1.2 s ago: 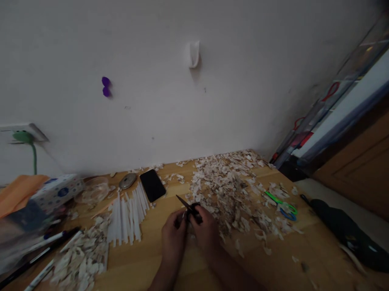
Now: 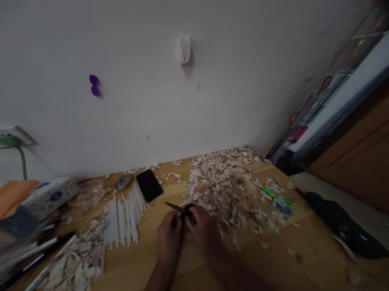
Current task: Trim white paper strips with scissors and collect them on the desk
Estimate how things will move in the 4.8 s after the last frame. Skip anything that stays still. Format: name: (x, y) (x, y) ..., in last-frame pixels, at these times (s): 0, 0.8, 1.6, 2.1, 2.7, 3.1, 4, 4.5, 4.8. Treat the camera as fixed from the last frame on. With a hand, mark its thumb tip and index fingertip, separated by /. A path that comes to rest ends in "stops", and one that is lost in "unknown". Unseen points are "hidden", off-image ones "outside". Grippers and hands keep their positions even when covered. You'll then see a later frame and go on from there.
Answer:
black-handled scissors: (182, 211) (189, 205) (178, 216) (179, 213) (181, 212) (180, 215) stops
small white paper piece: (174, 212) (167, 208) (161, 210) (159, 210) (166, 209) (159, 208) stops
left hand: (181, 216)/(183, 212) (169, 208)/(168, 208) (166, 207)/(165, 203) (161, 206)/(157, 207) (166, 207)/(165, 205) (163, 208)/(162, 205) (169, 209)/(166, 206) (166, 207)/(165, 206) (167, 207)/(166, 207)
right hand: (189, 215)/(185, 211) (192, 213)/(190, 206) (183, 225)/(181, 216) stops

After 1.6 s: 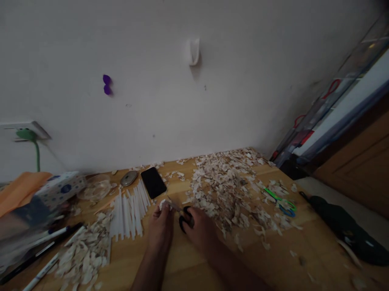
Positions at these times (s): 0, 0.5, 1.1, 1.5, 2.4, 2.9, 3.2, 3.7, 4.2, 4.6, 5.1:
left hand: (171, 203)/(169, 200) (166, 202)/(162, 203) (170, 203)/(169, 201) (167, 204)/(166, 201) (174, 205)/(171, 203) (171, 203)/(170, 202) (171, 203)/(170, 203) (169, 203)/(171, 203) (170, 204)/(170, 203) (171, 204)/(172, 204) (169, 204)/(171, 207)

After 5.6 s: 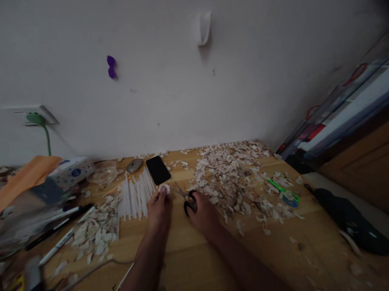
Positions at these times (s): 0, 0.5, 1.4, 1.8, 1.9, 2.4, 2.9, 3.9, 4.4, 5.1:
left hand: (167, 189)/(165, 186) (168, 188)/(165, 191) (170, 190)/(169, 191) (175, 191)/(171, 196) (175, 191)/(170, 196) (174, 191)/(171, 198) (176, 192)/(176, 192) (169, 190)/(170, 189) stops

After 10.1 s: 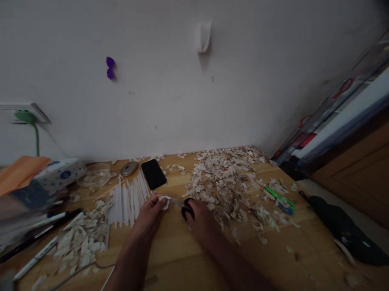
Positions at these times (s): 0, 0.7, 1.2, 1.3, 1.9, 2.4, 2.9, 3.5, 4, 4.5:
small white paper piece: (165, 202) (168, 198) (167, 197) (166, 197) (169, 197) (171, 198) stops

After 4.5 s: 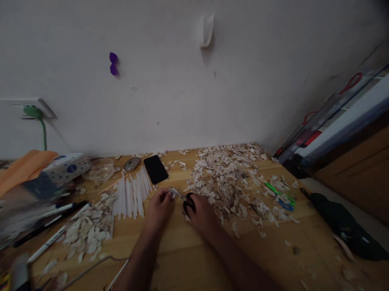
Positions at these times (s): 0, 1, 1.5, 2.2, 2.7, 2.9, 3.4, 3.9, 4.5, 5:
black-handled scissors: (184, 200) (189, 194) (207, 191) (194, 192) (188, 195) (187, 197) (191, 197) (194, 195) (197, 192) (203, 192)
small white paper piece: (173, 193) (169, 194) (175, 193) (168, 188) (172, 191) (171, 193) (186, 197) (187, 201) (185, 215) (180, 201)
left hand: (174, 192)/(174, 193) (173, 193)/(171, 195) (172, 192)/(175, 191) (167, 189)/(164, 188) (167, 190)/(167, 189) (169, 191)/(168, 190) (186, 197)/(183, 194) (187, 202)/(187, 204) (185, 215)/(182, 217) (181, 196)/(181, 204)
right hand: (189, 206)/(187, 201) (193, 201)/(190, 196) (203, 196)/(201, 192) (194, 199)/(190, 197) (191, 203)/(187, 200) (190, 204)/(185, 199) (188, 201)/(187, 201) (192, 200)/(192, 202) (194, 196)/(194, 199) (198, 192)/(197, 193)

